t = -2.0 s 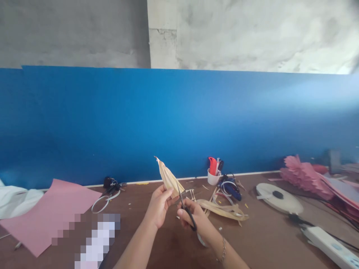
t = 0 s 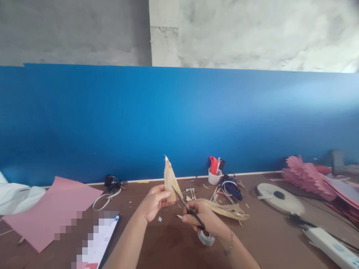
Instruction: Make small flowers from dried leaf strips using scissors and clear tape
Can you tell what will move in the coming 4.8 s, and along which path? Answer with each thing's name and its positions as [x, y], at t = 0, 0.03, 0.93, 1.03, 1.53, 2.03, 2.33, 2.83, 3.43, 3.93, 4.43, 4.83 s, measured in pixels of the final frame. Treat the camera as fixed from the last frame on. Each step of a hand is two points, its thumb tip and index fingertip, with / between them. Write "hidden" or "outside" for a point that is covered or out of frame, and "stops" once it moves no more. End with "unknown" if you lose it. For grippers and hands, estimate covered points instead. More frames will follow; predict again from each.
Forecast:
black-handled scissors: [188, 209] [188, 209] [185, 210] [185, 210] [186, 209] [187, 209] [187, 209] [187, 209] [186, 210] [187, 211] [185, 228] [177, 236]
pointed dried leaf: [170, 180] [170, 180] [168, 175] [168, 175] [167, 175] [168, 175] [168, 175] [170, 176] [172, 179] [170, 180] [158, 182] [155, 190]
left hand: [174, 192]/[176, 190] [173, 192]/[176, 190] [174, 187]/[171, 190] [173, 187]/[172, 189] [174, 187]/[172, 188] [174, 186]/[172, 187] [174, 186]/[172, 186] [176, 186]/[175, 187] [178, 189]/[178, 190] [178, 190]/[178, 192] [164, 188]/[164, 188] [158, 194]/[154, 203]
right hand: [180, 218]/[186, 217] [180, 218]/[186, 217] [176, 221]/[184, 214] [177, 220]/[184, 214] [177, 218]/[185, 215] [177, 217]/[185, 214] [178, 216]/[185, 213] [176, 216]/[185, 213] [176, 212]/[181, 210] [175, 211]/[182, 211] [180, 241]/[185, 227] [186, 254]/[181, 244]

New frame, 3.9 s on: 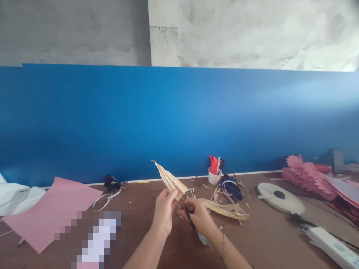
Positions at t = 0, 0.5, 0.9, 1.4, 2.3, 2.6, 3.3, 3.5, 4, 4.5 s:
black-handled scissors: [187, 211] [185, 228] [176, 236] [179, 238] stops
pointed dried leaf: [171, 181] [158, 182] [155, 190] [155, 190] [158, 191] stops
small dried-leaf flower on a stem: hidden [179, 195] [179, 195] [176, 194] [176, 194] [176, 195] [184, 191] [185, 189] [184, 186] [194, 193]
left hand: [178, 190]/[178, 192] [165, 188]/[164, 188] [158, 194]/[154, 203] [158, 195]/[161, 191] [169, 197]/[172, 200] [175, 192]/[175, 201] [182, 194]/[183, 199] [180, 193]/[182, 198] [181, 191]/[186, 194] [183, 213]/[187, 209]
right hand: [176, 212]/[182, 211] [181, 241]/[185, 227] [186, 254]/[181, 244] [177, 196]/[177, 191] [176, 193]/[175, 192] [182, 195]/[178, 198] [188, 193]/[186, 196] [193, 188]/[190, 190] [186, 187]/[185, 190] [193, 193]/[197, 198]

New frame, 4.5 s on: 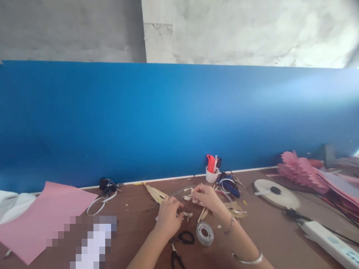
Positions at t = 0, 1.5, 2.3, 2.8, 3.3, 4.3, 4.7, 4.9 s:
small dried-leaf flower on a stem: [192, 194] [186, 199] [182, 193] [180, 189] [184, 192] stops
left hand: [181, 213]/[185, 210] [186, 205]/[182, 207] [184, 197]/[181, 196] [180, 191]/[178, 193] [180, 194]/[180, 196] stops
right hand: [191, 193]/[195, 197] [184, 195]/[188, 196] [187, 189]/[188, 193] [183, 191]/[184, 195] [194, 180]/[196, 185] [190, 188]/[192, 193] stops

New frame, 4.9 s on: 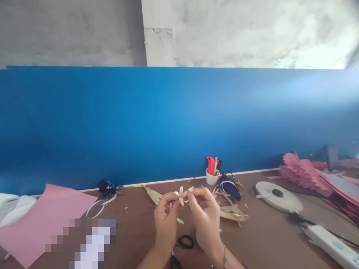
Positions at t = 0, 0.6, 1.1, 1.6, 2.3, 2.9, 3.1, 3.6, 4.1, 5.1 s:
left hand: [180, 199]/[178, 199] [172, 197]/[167, 196] [175, 201]/[170, 200] [174, 201]/[173, 199] [175, 193]/[167, 189] [184, 197]/[175, 192] [183, 197]/[175, 191] [185, 197]/[174, 192] [186, 201]/[176, 192] [187, 202]/[187, 205]
right hand: [188, 193]/[191, 197] [187, 192]/[190, 197] [183, 195]/[188, 202] [182, 196]/[185, 202] [183, 196]/[184, 196] [183, 198]/[183, 202] [184, 197]/[185, 203] [184, 198]/[185, 203] [184, 201]/[186, 205] [187, 201]/[190, 204]

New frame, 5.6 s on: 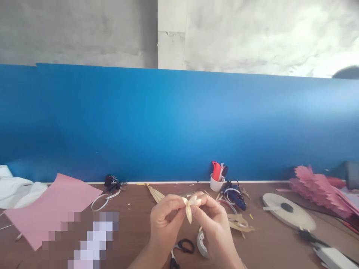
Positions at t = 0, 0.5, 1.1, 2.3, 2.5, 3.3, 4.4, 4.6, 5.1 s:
small dried-leaf flower on a stem: [189, 205] [185, 202] [186, 205] hidden hidden [187, 201] [188, 205] [188, 205] [183, 201]
left hand: [185, 206]/[190, 209] [178, 203]/[183, 204] [183, 204]/[183, 208] [183, 207]/[188, 203] [184, 208]/[189, 204] [179, 204]/[186, 203] [188, 206]/[188, 211] [188, 207]/[190, 211] [181, 202]/[183, 205]
right hand: [190, 205]/[196, 214] [186, 208]/[190, 219] [194, 206]/[199, 215] [194, 204]/[193, 211] [194, 203]/[194, 211] [199, 197]/[200, 206] [191, 205]/[194, 212] [190, 205]/[193, 213] [192, 202]/[196, 213]

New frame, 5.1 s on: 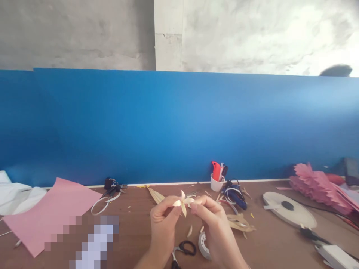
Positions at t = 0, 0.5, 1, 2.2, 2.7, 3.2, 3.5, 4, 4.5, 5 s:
small dried-leaf flower on a stem: [183, 203] [185, 203] [183, 203] [187, 200] [188, 198] [185, 195] [186, 196] [187, 198] [187, 200] [189, 206]
left hand: [181, 204]/[184, 206] [180, 204]/[184, 203] [177, 208]/[182, 207] [182, 206]/[187, 209] [184, 205]/[189, 205] [186, 199]/[188, 201] [188, 200]/[190, 206] [189, 202]/[191, 208] [189, 204]/[194, 209] [190, 212]/[190, 213]
right hand: [192, 203]/[197, 214] [188, 206]/[190, 217] [184, 210]/[184, 218] [197, 209]/[189, 210] [198, 205]/[191, 206] [197, 203]/[189, 204] [197, 202]/[190, 205] [197, 203]/[192, 206] [197, 203]/[199, 187] [199, 209]/[200, 208]

